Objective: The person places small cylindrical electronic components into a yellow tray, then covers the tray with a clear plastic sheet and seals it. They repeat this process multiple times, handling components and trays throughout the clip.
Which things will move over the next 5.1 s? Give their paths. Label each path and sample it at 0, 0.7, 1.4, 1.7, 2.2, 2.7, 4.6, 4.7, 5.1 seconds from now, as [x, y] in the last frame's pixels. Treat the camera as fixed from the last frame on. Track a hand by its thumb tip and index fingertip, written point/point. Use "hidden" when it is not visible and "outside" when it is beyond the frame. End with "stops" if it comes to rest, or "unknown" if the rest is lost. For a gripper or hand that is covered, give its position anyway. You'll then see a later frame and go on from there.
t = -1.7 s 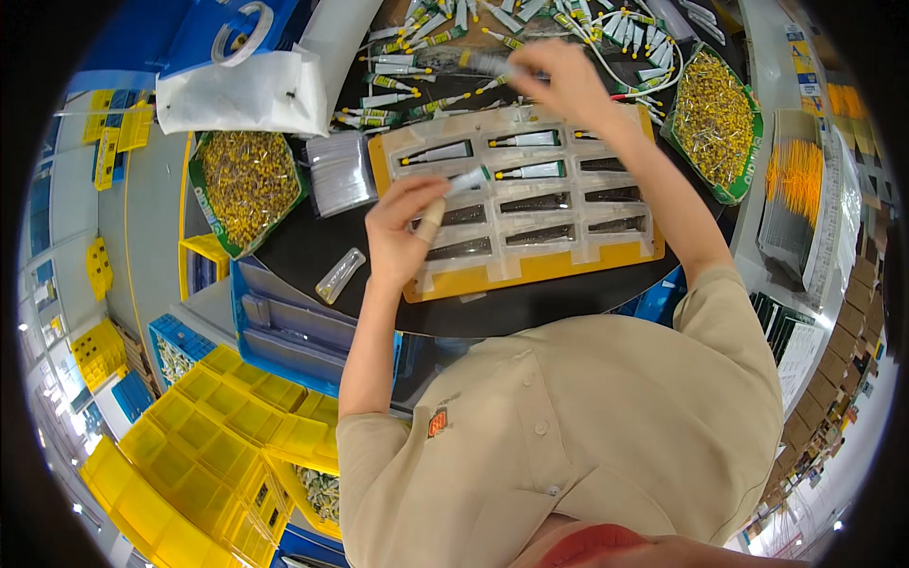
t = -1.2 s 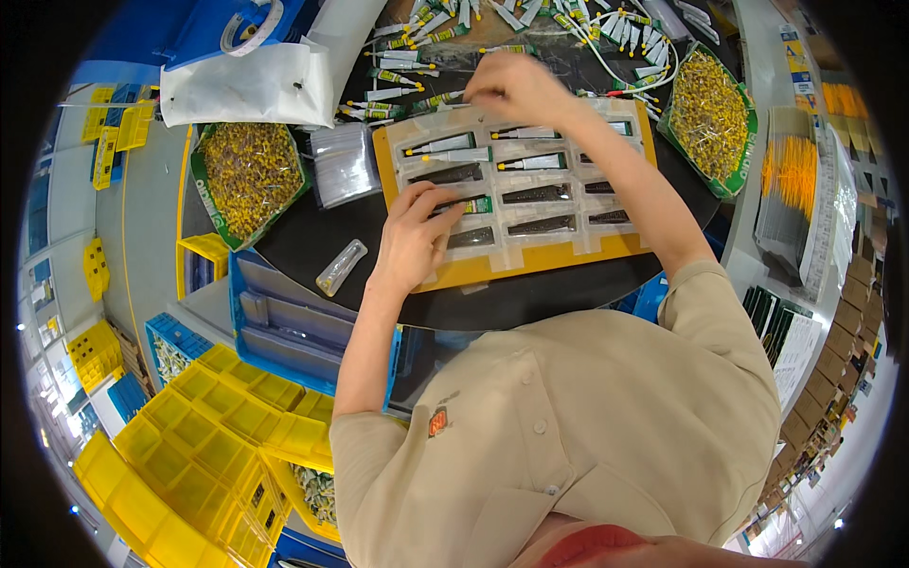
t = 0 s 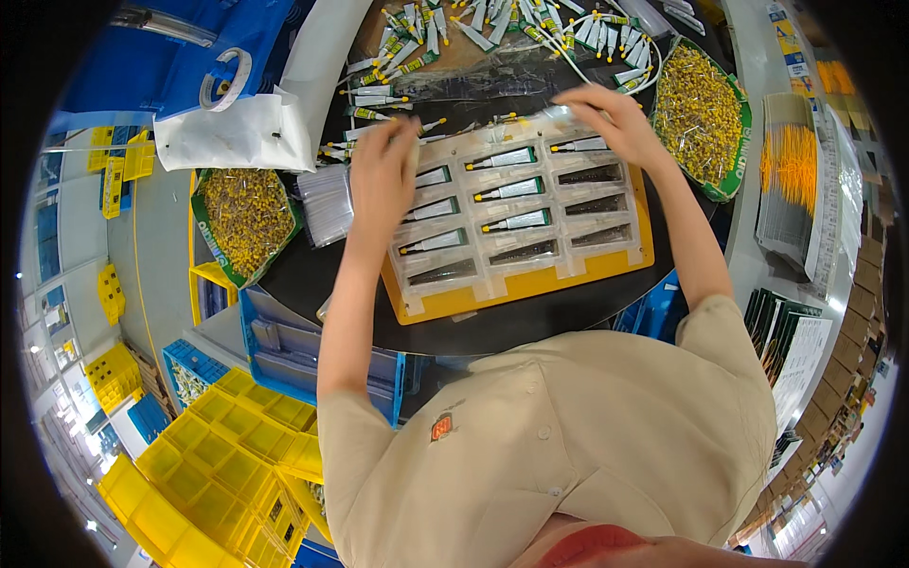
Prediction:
bunch of yellow-tipped nozzles: hidden hidden hidden hidden hidden hidden [703, 129] [696, 126] [487, 168]
glue tube with yellow cap: [551, 114] [587, 177] stops
glue tube with yellow cap: hidden [428, 62] [447, 264] [445, 273] stops
glue tube with yellow cap: hidden hidden [446, 252] [512, 235] [535, 250] [522, 253] stops
glue tube with yellow cap: hidden hidden [484, 42] [610, 201] [596, 204] stops
glue tube with yellow cap: hidden hidden hidden hidden [524, 27] [605, 233] stops
left hand: [410, 149]/[415, 124] [434, 72]/[427, 54] [435, 262]/[431, 251] [498, 260]/[507, 217] [524, 264]/[543, 251] [597, 275]/[591, 211] [704, 134]/[710, 109] [695, 134]/[697, 114] [477, 182]/[476, 178]
right hand: [574, 118]/[564, 106] [478, 33]/[485, 24] [500, 40]/[502, 34] [624, 194]/[626, 188] [517, 22]/[526, 26] [598, 233]/[600, 228] [710, 125]/[706, 117] [703, 124]/[698, 116] [507, 178]/[488, 137]

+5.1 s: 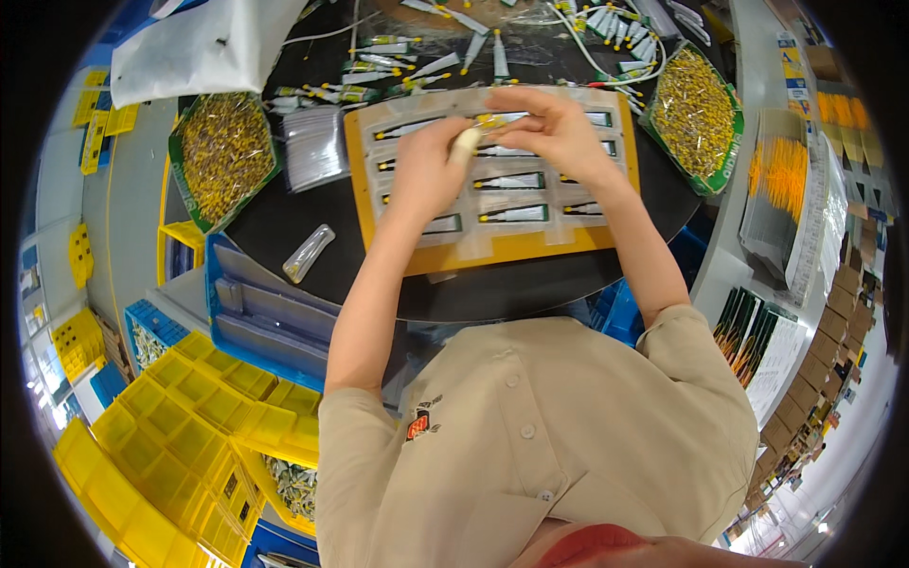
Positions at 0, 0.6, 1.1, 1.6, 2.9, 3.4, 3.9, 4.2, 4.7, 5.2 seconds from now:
bunch of yellow-tipped nozzles: [487, 124] [365, 151] [461, 167] [429, 130] [445, 219] [437, 192] [442, 233] hidden hidden hidden
left hand: [475, 135]/[474, 133] [358, 165]/[356, 158] [450, 182]/[453, 181] [404, 138]/[419, 123] [425, 228]/[431, 217] [429, 201]/[435, 183] [433, 239]/[444, 217] [420, 204]/[433, 176] [409, 163]/[423, 132] [396, 193]/[403, 162]
right hand: [506, 136]/[492, 94] [410, 139]/[396, 124] [483, 164]/[480, 153] [525, 151]/[526, 139] [483, 200]/[482, 191] [465, 160]/[464, 152] [543, 196]/[545, 190] [606, 185]/[610, 177] [614, 211]/[612, 200] [531, 214]/[536, 208]

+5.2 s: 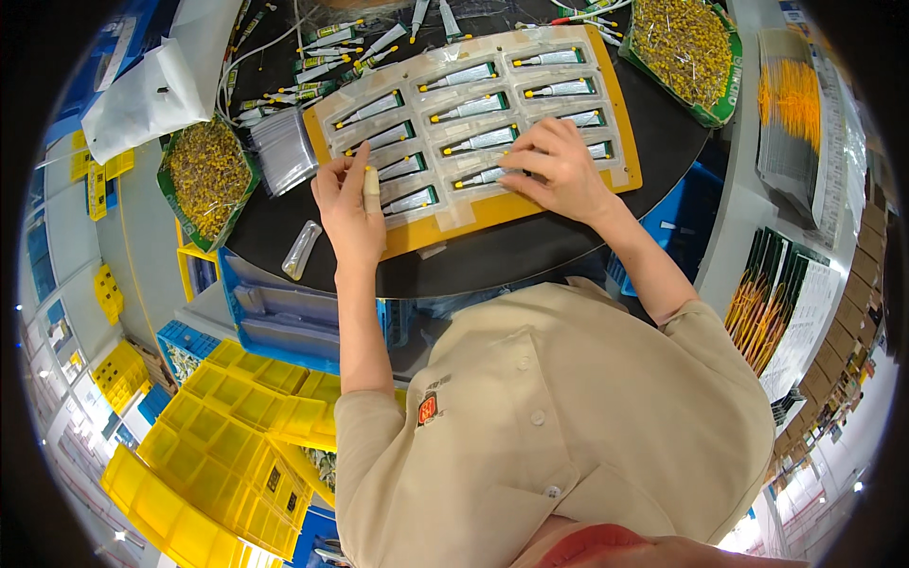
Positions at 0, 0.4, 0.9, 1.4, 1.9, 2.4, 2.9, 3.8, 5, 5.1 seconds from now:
white printed backing card: hidden hidden hidden [832, 116] [529, 101] [474, 166] [468, 165] [601, 89] hidden hidden
green and yellow blister card of glue tubes: hidden hidden hidden hidden hidden hidden hidden [197, 136] [752, 285] [802, 321]
yellow slotted tray: [476, 133] [476, 133] [476, 133] [476, 133] [476, 133] [476, 133] [476, 133] [580, 79] outside outside
round black turntable: [419, 17] [419, 17] [419, 17] [419, 17] [419, 17] [419, 17] outside [406, 24] outside outside
left hand: [369, 176]/[368, 145] [388, 207]/[398, 170] [325, 191]/[324, 160] [198, 187]/[165, 190] [238, 180]/[212, 160] [447, 153]/[423, 105] [433, 138]/[410, 95] [412, 280]/[419, 267] [314, 223]/[309, 201] [321, 217]/[315, 198]
right hand: [512, 172]/[515, 164] [617, 85]/[619, 76] [689, 97]/[692, 88] [825, 138]/[825, 129] [652, 223]/[642, 211] [713, 121]/[711, 111] [704, 113]/[696, 110] [626, 93]/[633, 64] [811, 248]/[815, 210] [838, 360]/[844, 338]

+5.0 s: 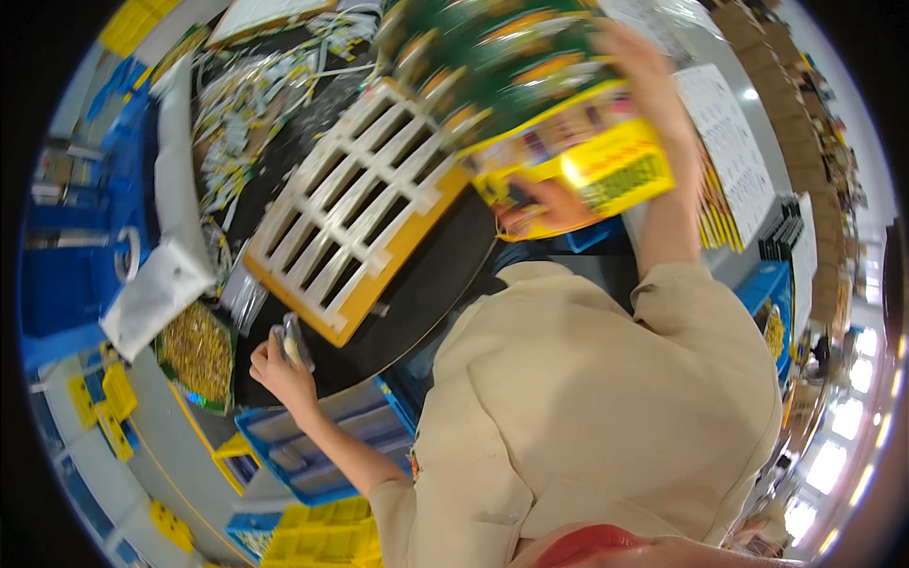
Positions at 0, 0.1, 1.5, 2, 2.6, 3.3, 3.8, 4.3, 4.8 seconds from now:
green and yellow blister card of glue tubes: [528, 106] [617, 87] [670, 96] stops
stack of clear plastic blisters: [291, 341] [289, 329] [319, 287] [357, 304] [357, 261] [404, 252] [394, 219] [414, 181] [420, 184]
left hand: [289, 346]/[276, 330] [294, 342]/[282, 329] [306, 275]/[311, 284] [340, 295]/[346, 299] [345, 244]/[351, 252] [392, 237]/[397, 245] [382, 200]/[390, 213] [405, 170]/[408, 176] [416, 177]/[414, 179]
right hand: [602, 53]/[587, 33] [749, 102]/[739, 86] [303, 248]/[295, 241] [329, 268]/[318, 261] [331, 215]/[324, 207] [375, 206]/[360, 196] [395, 196]/[386, 190] [396, 131]/[395, 127] [432, 170]/[421, 163]

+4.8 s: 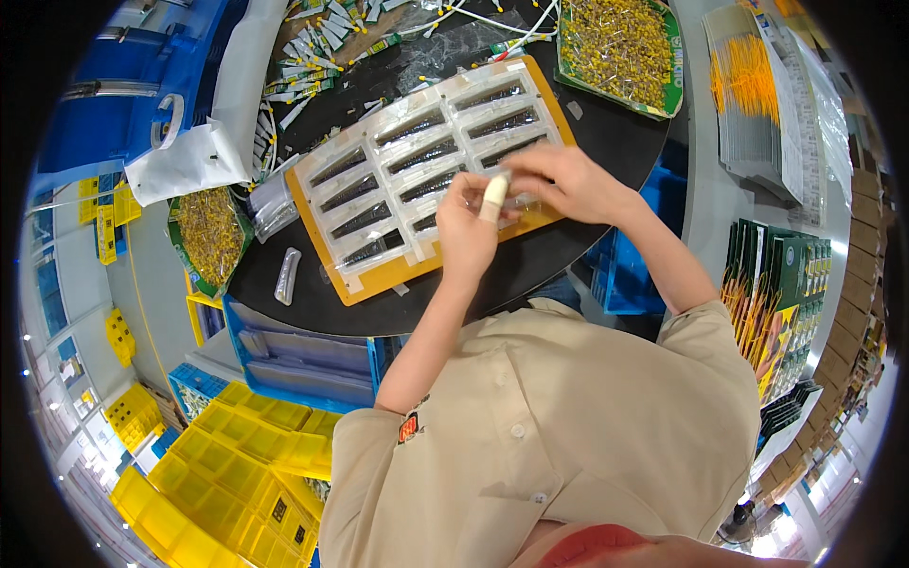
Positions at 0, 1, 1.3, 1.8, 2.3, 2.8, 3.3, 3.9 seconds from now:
glue tube with yellow cap: [504, 47] [494, 56] [486, 98] stops
glue tube with yellow cap: hidden hidden hidden [390, 104] [412, 129] stops
glue tube with yellow cap: hidden hidden hidden [322, 92] [345, 149] [340, 167] stops
glue tube with yellow cap: hidden hidden hidden hidden outside [354, 189] stops
glue tube with yellow cap: hidden hidden hidden hidden hidden hidden [305, 83] [360, 220]
left hand: [503, 188]/[501, 186] [434, 273]/[386, 222] [368, 189]/[345, 153] [326, 94]/[329, 77] [348, 161]/[349, 144] [290, 173]/[271, 148] [360, 254]/[362, 236] [306, 150]/[305, 131]
right hand: [524, 189]/[517, 174] [513, 56]/[499, 42] [502, 94]/[480, 87] [419, 91]/[406, 84] outside [366, 178]/[367, 169] [321, 88]/[310, 74] [314, 100]/[312, 94]

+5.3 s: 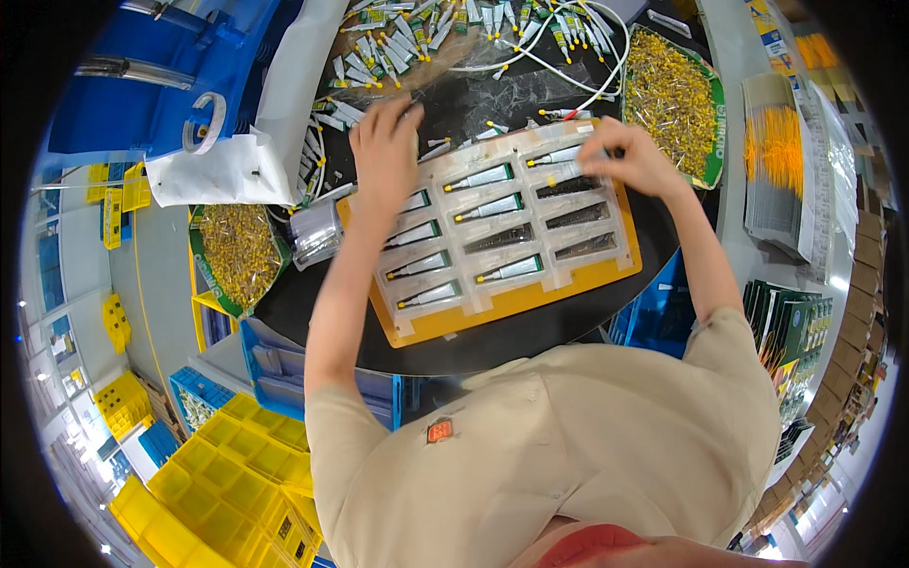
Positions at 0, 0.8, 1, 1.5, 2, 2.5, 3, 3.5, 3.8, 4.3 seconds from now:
bunch of yellow-tipped nozzles: hidden hidden hidden hidden hidden [674, 90] [689, 116] [690, 117] [613, 100] [470, 239]
glue tube with yellow cap: [571, 170] [570, 189] stops
glue tube with yellow cap: hidden [493, 180] [513, 236] [498, 242] [498, 242] [498, 242] [498, 242] [498, 242] hidden hidden
glue tube with yellow cap: hidden [481, 67] [578, 198] [585, 214] [585, 214] [585, 214] [585, 214] [585, 214] [585, 214] hidden
glue tube with yellow cap: hidden [437, 119] [437, 119] [434, 113] [575, 231] [595, 242] [591, 245] [591, 245] [591, 245] hidden
left hand: [406, 138]/[417, 108] [476, 201]/[491, 176] [495, 256]/[518, 243] [441, 108]/[437, 95] [572, 225]/[580, 212] [589, 237]/[590, 230] [674, 121]/[678, 109] [671, 128]/[672, 115] [601, 121]/[600, 109] [466, 251]/[464, 243]
right hand: [578, 162]/[578, 154] [494, 67]/[492, 61] [576, 199]/[573, 191] [629, 76]/[636, 62] [635, 67]/[646, 52] [665, 92]/[676, 75] [691, 124]/[693, 112] [699, 114]/[694, 104] [673, 115]/[671, 90] [478, 242]/[471, 233]

